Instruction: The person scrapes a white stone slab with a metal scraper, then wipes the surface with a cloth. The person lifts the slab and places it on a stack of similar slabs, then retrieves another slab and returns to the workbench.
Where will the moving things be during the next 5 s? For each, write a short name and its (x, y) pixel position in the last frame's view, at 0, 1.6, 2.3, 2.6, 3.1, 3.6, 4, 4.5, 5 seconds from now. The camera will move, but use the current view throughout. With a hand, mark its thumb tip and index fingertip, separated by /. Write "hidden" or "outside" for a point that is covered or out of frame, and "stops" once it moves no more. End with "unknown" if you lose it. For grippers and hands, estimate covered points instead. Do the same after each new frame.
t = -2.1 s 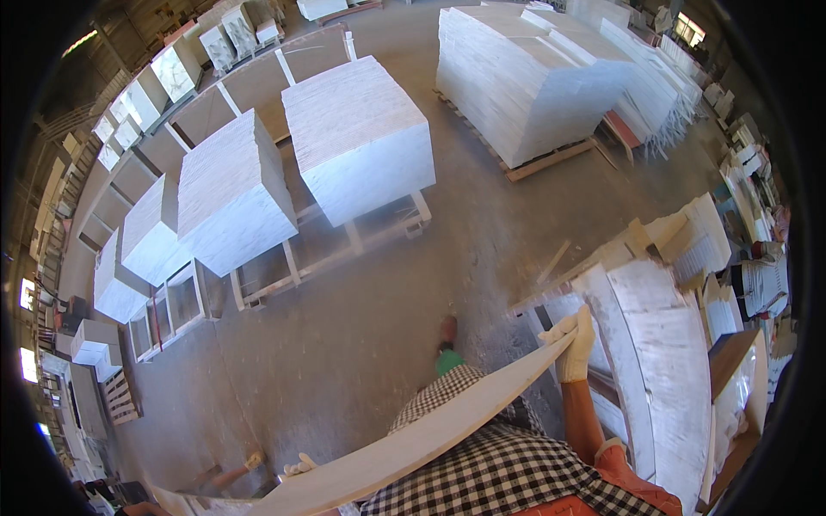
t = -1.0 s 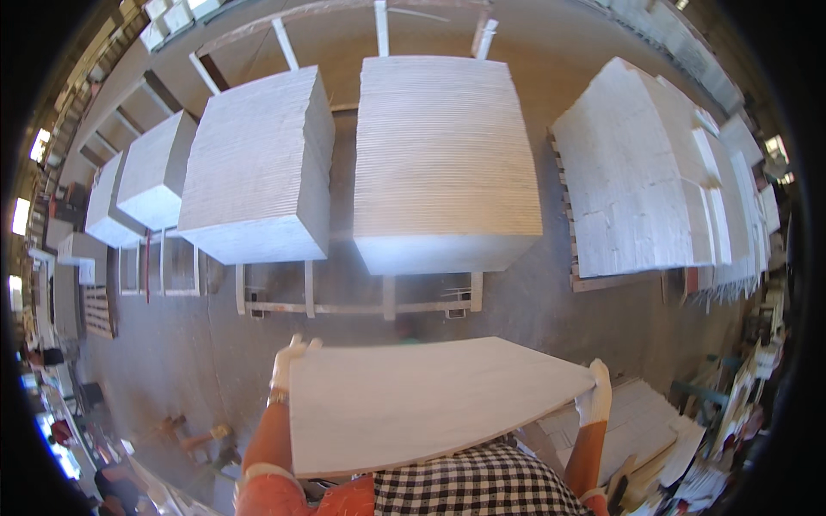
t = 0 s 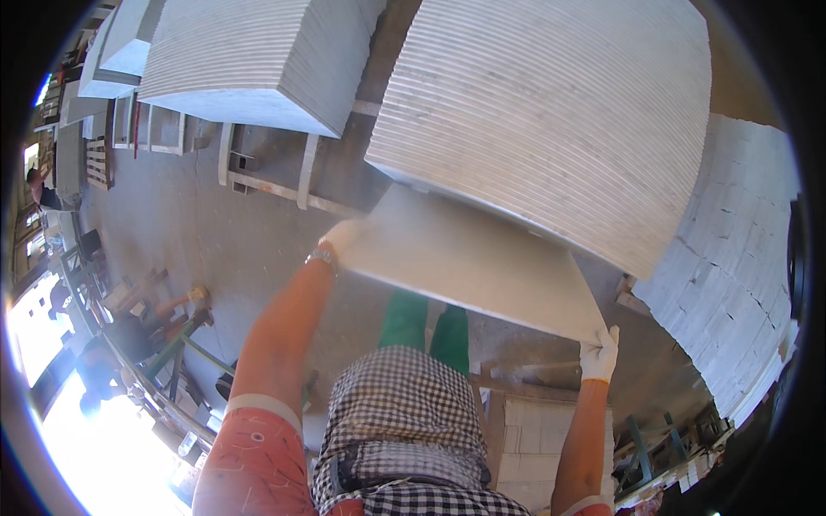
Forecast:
white marble slab: (471, 264) (497, 206) stops
left hand: (372, 228)/(376, 230) (396, 368)/(388, 350) (324, 375)/(330, 372) (290, 362)/(295, 363) (266, 378)/(270, 378) (202, 317)/(208, 315) (157, 256)/(163, 256) (138, 224)/(139, 224) (119, 190)/(126, 193)
right hand: (600, 329)/(613, 323) (456, 411)/(461, 393) (454, 339)/(475, 342) (381, 315)/(400, 304) (319, 253)/(341, 252) (227, 213)/(246, 212) (182, 185)/(201, 177) (180, 196)/(191, 204) (162, 148)/(177, 150)

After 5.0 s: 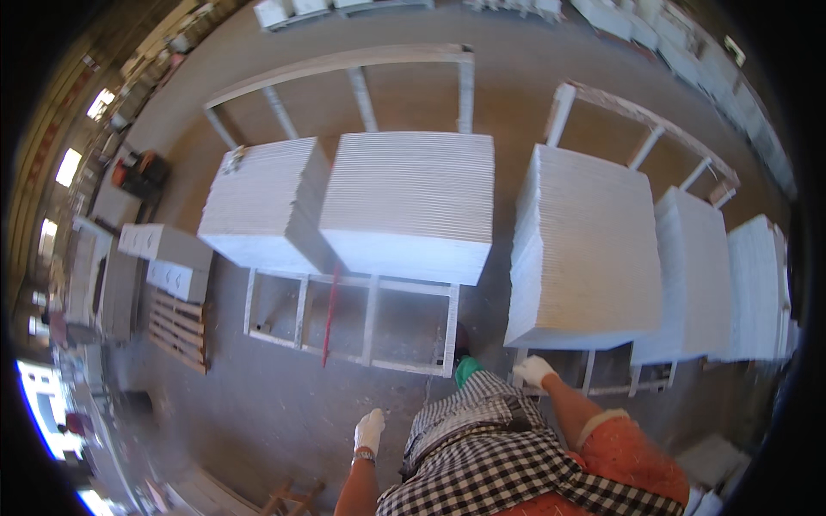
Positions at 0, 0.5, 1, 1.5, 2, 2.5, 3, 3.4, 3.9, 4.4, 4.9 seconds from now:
white marble slab: (407, 258) (407, 258) (404, 261) (398, 264) (398, 306) (396, 365) (487, 358) (512, 445) (519, 506) outside outside
left hand: (378, 414)/(380, 417) (334, 360)/(340, 369) (321, 258)/(327, 262) (308, 259)/(321, 260) (314, 273)/(325, 277) (317, 292)/(326, 298) (350, 283)/(358, 288) (402, 300)/(406, 303) (550, 362)/(541, 367) (613, 379)/(610, 379) (681, 439)/(678, 435)
right hand: (510, 372)/(517, 373) (486, 270)/(495, 276) (508, 256)/(517, 266) (513, 271)/(522, 279) (497, 301)/(498, 300) (497, 348)/(498, 342) (521, 349)/(526, 337) (543, 472)/(552, 461) outside outside outside

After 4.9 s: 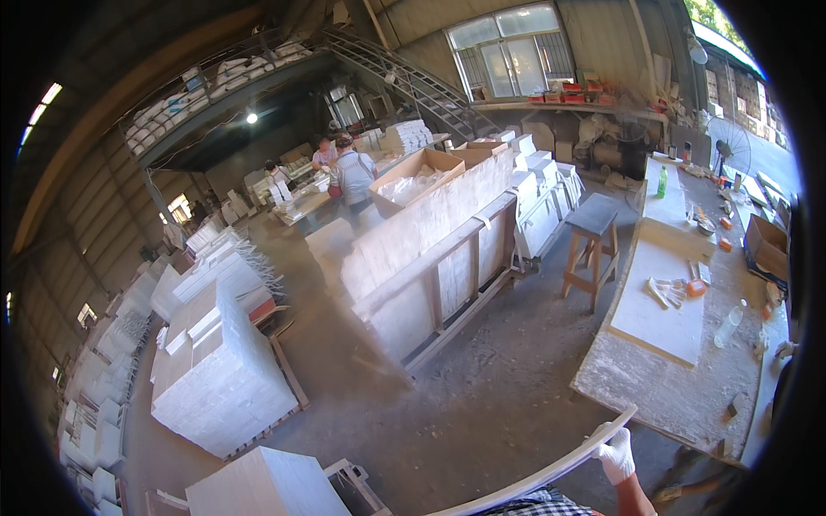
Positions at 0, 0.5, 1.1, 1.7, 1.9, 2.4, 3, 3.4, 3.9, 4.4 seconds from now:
white marble slab: (529, 484) (487, 416) (520, 329) (559, 288) (566, 270) (606, 242) (645, 239) (653, 235) (653, 238) (650, 224)
left hand: (359, 491)/(361, 493) (365, 443)/(366, 449) (427, 316)/(424, 317) (495, 257)/(492, 259) (509, 250)/(505, 252) (575, 220)/(574, 220) (648, 197)/(640, 212) (664, 199)/(653, 212) (664, 208)/(657, 214) (608, 208)/(610, 218)
right hand: (587, 450)/(591, 445) (579, 351)/(581, 356) (578, 295)/(584, 301) (606, 278)/(612, 279) (626, 272)/(628, 275) (641, 261)/(644, 268) (648, 301)/(637, 299) (652, 287)/(640, 288) (653, 292)/(640, 298) (649, 240)/(661, 252)

